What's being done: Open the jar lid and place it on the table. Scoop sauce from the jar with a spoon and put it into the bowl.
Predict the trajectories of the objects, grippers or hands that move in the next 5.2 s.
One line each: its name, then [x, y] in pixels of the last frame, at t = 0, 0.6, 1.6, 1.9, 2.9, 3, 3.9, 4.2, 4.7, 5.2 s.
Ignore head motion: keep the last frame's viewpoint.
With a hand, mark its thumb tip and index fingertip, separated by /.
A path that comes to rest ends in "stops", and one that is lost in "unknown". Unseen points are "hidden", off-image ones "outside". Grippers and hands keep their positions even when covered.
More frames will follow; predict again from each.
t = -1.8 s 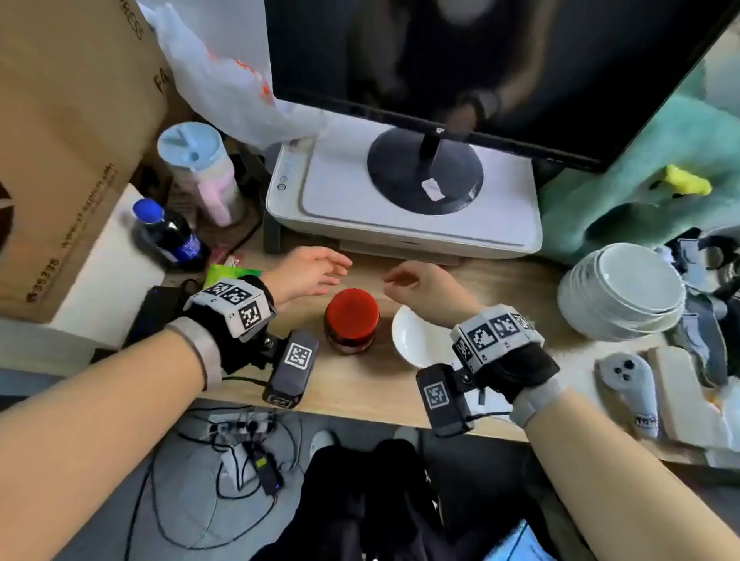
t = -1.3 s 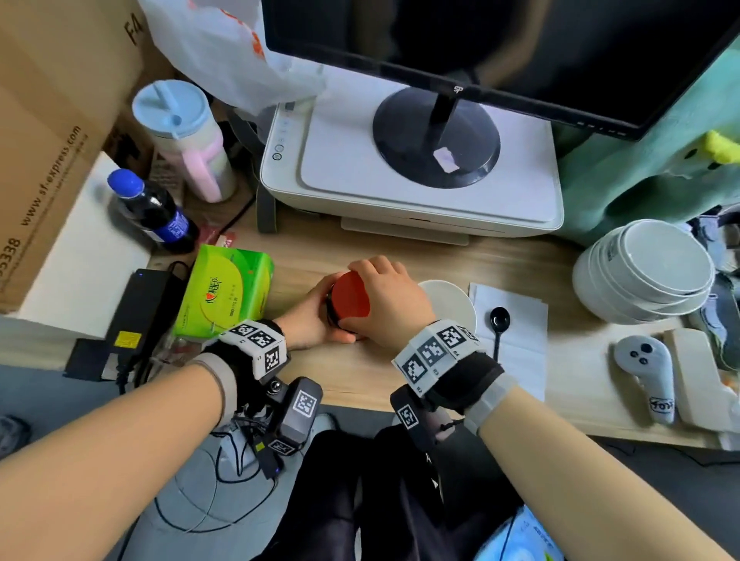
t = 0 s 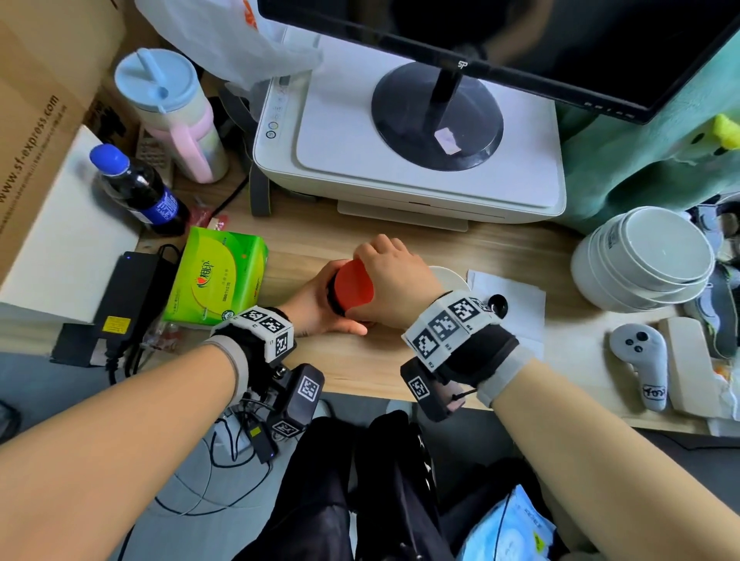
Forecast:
red jar lid: [355, 285] [360, 289] [489, 292] [527, 263] [504, 254] stops
glass sauce jar: [345, 298] [350, 301] [372, 283] [377, 278] [377, 280] [377, 280] [373, 288] stops
black plastic spoon: [496, 310] [496, 310] [496, 310] [496, 310] [496, 310] [523, 327] [544, 309] [487, 276] [439, 266] [407, 260]
left hand: [363, 333]/[350, 266] [374, 334]/[355, 268] [373, 321]/[361, 255] [378, 318]/[360, 253] [377, 319]/[358, 255] [379, 319]/[359, 256] [374, 328]/[358, 262] [376, 329]/[362, 261] [373, 324]/[363, 259] [374, 322]/[370, 259]
right hand: [348, 309]/[352, 257] [359, 308]/[340, 265] [478, 299]/[487, 277] [506, 278]/[536, 255] [491, 330]/[507, 343] [488, 342]/[509, 355] [505, 327]/[510, 333] [466, 294]/[468, 297] [439, 271]/[435, 272] [412, 260]/[412, 269]

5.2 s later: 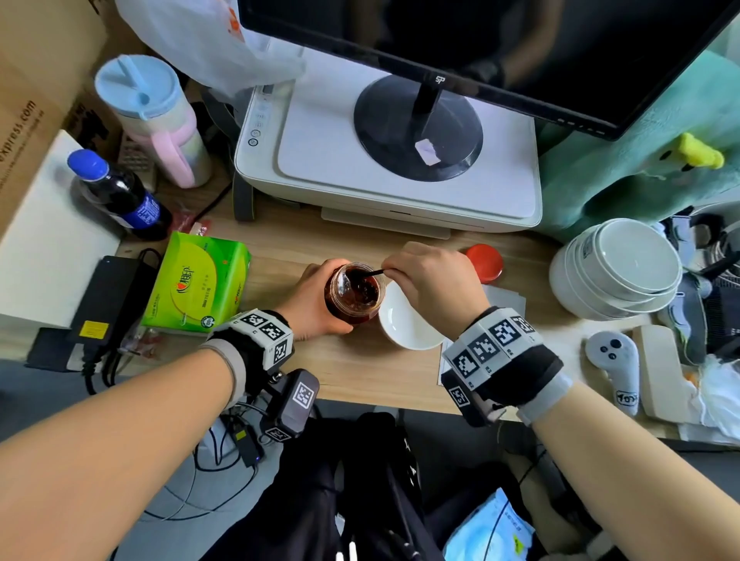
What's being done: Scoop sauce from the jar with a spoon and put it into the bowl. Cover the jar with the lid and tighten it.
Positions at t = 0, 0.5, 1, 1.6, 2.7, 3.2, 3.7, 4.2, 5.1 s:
black plastic spoon: [372, 274] [377, 277] [380, 280] [385, 284] [410, 282] [465, 323] [446, 323] [454, 322] [501, 344]
left hand: [354, 328]/[351, 266] [353, 330]/[351, 268] [350, 331]/[347, 266] [351, 331]/[346, 266] [357, 333]/[343, 270] [355, 331]/[339, 269] stops
right hand: [389, 269]/[390, 277] [391, 260]/[384, 268] [398, 264]/[391, 273] [405, 270]/[402, 289] [437, 281]/[434, 289] [481, 319]/[471, 324] [460, 324]/[457, 327] [475, 320]/[464, 333] [498, 361]/[491, 360]

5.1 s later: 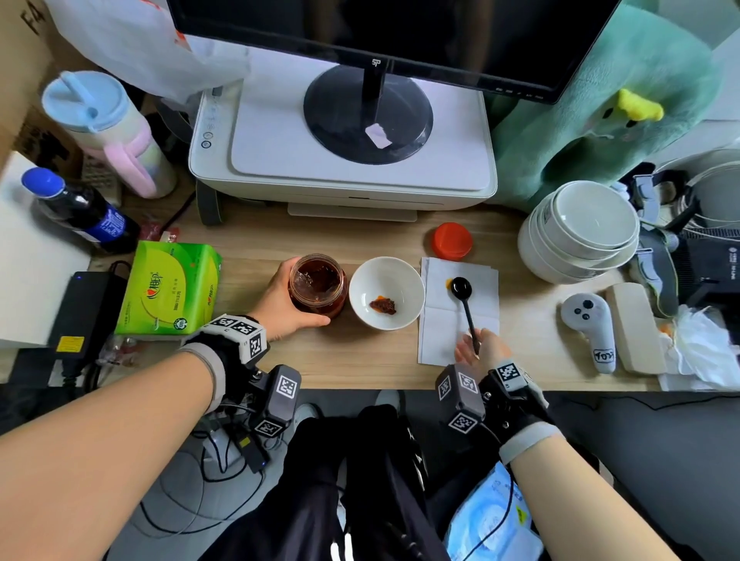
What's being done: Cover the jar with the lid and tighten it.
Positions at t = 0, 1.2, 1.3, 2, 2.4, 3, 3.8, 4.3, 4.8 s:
red jar lid: [452, 241] [447, 237] [447, 235] [429, 241] [340, 262] [316, 276] [314, 278] [311, 273] [314, 281]
black plastic spoon: [467, 312] hidden hidden [443, 283] stops
right hand: [474, 333]/[466, 333] [432, 259]/[462, 230] [428, 249]/[460, 228] [418, 248]/[439, 220] [329, 291]/[331, 233] [331, 289]/[294, 241] [326, 293]/[290, 241] [306, 300]/[309, 234] [326, 302]/[296, 253]

